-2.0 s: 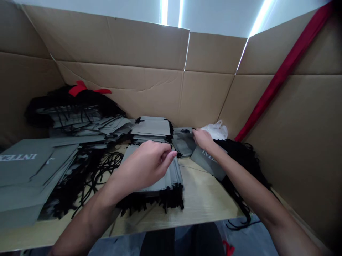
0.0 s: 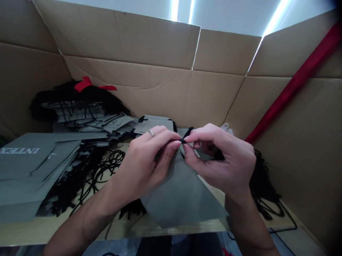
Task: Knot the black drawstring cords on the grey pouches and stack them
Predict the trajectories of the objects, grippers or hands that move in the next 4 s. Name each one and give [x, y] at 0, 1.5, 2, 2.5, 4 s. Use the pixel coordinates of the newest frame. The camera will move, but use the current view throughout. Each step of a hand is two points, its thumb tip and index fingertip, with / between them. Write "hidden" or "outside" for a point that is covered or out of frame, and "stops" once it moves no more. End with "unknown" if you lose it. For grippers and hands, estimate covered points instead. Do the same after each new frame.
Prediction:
grey drawstring pouch: [179, 193] [180, 217] [173, 214] [175, 222] [189, 222]
grey drawstring pouch with INTEX logo: hidden [202, 188] [200, 197] [196, 190] [198, 181]
left hand: [179, 143]/[181, 146] [169, 157]/[188, 161] [169, 154]/[187, 159] [174, 164]/[175, 174] [178, 163]/[180, 169]
right hand: [187, 145]/[185, 145] [191, 158]/[188, 157] [186, 159]/[185, 155] [187, 158]/[184, 160] [188, 156]/[187, 159]

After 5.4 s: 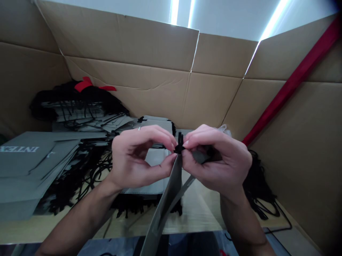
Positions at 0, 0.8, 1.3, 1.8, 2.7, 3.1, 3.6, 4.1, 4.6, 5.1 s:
grey drawstring pouch: [163, 210] [175, 211] [183, 211] [179, 214] [166, 213] [176, 207] [183, 211] [171, 211] [165, 194] [164, 211]
grey drawstring pouch with INTEX logo: [186, 185] [198, 193] [202, 195] [206, 180] [203, 194] [199, 183] [198, 183] [193, 186] [186, 191] [188, 193]
left hand: [183, 155]/[175, 156] [186, 158]/[187, 152] [186, 161]/[186, 152] [194, 163]/[185, 170] [185, 165]/[178, 177] [183, 158]/[192, 147] [177, 155]/[185, 153] [176, 163]/[180, 165] [176, 158]/[177, 159] [176, 161]/[176, 162]
right hand: [186, 149]/[186, 153] [177, 154]/[188, 151] [175, 160]/[184, 153] [187, 156]/[196, 147] [175, 167]/[180, 159] [176, 160]/[188, 147] [189, 154]/[187, 153] [187, 156]/[186, 158] [187, 154]/[187, 153] [186, 159]/[188, 159]

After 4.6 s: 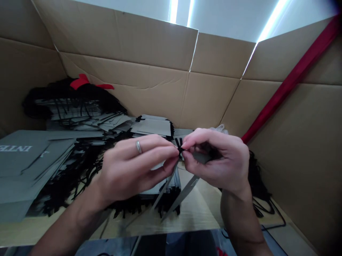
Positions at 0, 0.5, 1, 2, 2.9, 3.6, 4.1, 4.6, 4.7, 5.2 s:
grey drawstring pouch: [163, 193] [162, 211] [147, 213] [166, 210] [163, 212] [161, 213] [162, 215] [164, 219] [163, 219] [172, 218]
grey drawstring pouch with INTEX logo: [184, 191] [187, 192] [184, 190] [200, 187] [201, 195] [198, 200] [203, 196] [198, 193] [199, 193] [199, 190]
left hand: [174, 157]/[176, 158] [174, 160]/[174, 161] [183, 158]/[182, 148] [187, 166]/[180, 151] [190, 168]/[183, 169] [184, 169]/[172, 174] [181, 159]/[184, 169] [188, 166]/[178, 180] [189, 166]/[178, 179] [184, 166]/[177, 184]
right hand: [185, 154]/[185, 152] [185, 159]/[187, 159] [184, 155]/[190, 153] [179, 157]/[186, 150] [172, 171]/[175, 156] [172, 183]/[178, 159] [170, 171]/[177, 155] [171, 179]/[180, 162] [170, 179]/[180, 162] [177, 174]/[185, 166]

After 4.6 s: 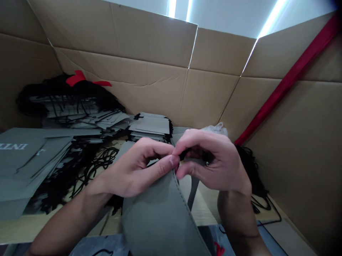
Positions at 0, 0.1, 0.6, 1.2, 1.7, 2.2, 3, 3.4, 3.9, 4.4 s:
grey drawstring pouch: [159, 217] [158, 217] [167, 216] [160, 218] [155, 216] [161, 213] [162, 211] [154, 216] [161, 212] [163, 216]
grey drawstring pouch with INTEX logo: [193, 191] [195, 191] [194, 188] [199, 183] [200, 181] [199, 179] [196, 178] [192, 179] [196, 186] [193, 191]
left hand: [184, 164]/[174, 178] [185, 164]/[174, 176] [180, 164]/[173, 181] [179, 155]/[172, 177] [184, 161]/[178, 170] [179, 158]/[179, 168] [174, 156]/[168, 172] [173, 158]/[164, 177] [166, 156]/[167, 173] [174, 161]/[166, 177]
right hand: [167, 177]/[176, 160] [166, 177]/[176, 160] [172, 172]/[181, 163] [176, 158]/[177, 140] [181, 155]/[185, 151] [176, 160]/[181, 151] [186, 146]/[187, 155] [177, 157]/[184, 152] [171, 168]/[181, 158] [173, 170]/[178, 158]

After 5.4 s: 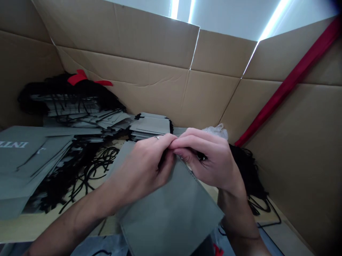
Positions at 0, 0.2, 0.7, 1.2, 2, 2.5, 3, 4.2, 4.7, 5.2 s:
grey drawstring pouch: [168, 208] [166, 203] [164, 191] [168, 191] [159, 215] [167, 206] [178, 205] [159, 215] [174, 202] [177, 206]
grey drawstring pouch with INTEX logo: hidden hidden [191, 177] [190, 179] [188, 184] [194, 188] [196, 191] [199, 181] [198, 177] [203, 179]
left hand: [172, 151]/[176, 156] [170, 155]/[171, 162] [172, 154]/[175, 159] [174, 154]/[168, 163] [172, 160]/[168, 177] [172, 154]/[173, 161] unknown
right hand: [177, 150]/[172, 154] [174, 152]/[171, 161] [168, 159]/[174, 158] [177, 157]/[175, 166] [173, 171]/[187, 161] [164, 171]/[174, 159] [176, 157]/[182, 155] [182, 146]/[184, 139] [184, 148]/[186, 143] [188, 146]/[189, 134]

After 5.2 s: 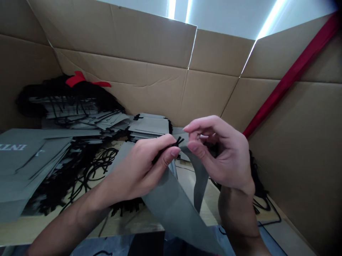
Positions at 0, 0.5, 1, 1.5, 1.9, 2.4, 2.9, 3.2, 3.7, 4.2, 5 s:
grey drawstring pouch: [174, 206] [158, 216] [162, 215] [161, 213] [153, 197] [150, 199] [153, 188] [155, 186] [152, 186] [158, 192] [159, 194]
grey drawstring pouch with INTEX logo: [200, 179] [192, 193] [191, 188] [191, 184] [193, 170] [192, 169] [191, 169] [192, 170] [193, 172] [193, 172] [190, 168]
left hand: [179, 151]/[171, 164] [179, 146]/[179, 160] [189, 158]/[188, 153] [177, 141]/[174, 141] [170, 143]/[173, 150] [173, 142]/[172, 139] [169, 145]/[173, 140] [170, 145]/[174, 142] [170, 146]/[175, 143] [171, 150]/[175, 145] [170, 148]/[175, 146]
right hand: [185, 147]/[185, 134] [189, 166]/[182, 137] [189, 182]/[171, 133] [178, 146]/[176, 148] [180, 143]/[182, 142] [185, 145]/[190, 145] [182, 144]/[187, 145] [182, 146]/[187, 147] [182, 147]/[187, 148] [181, 148]/[186, 149] [180, 149]/[181, 147]

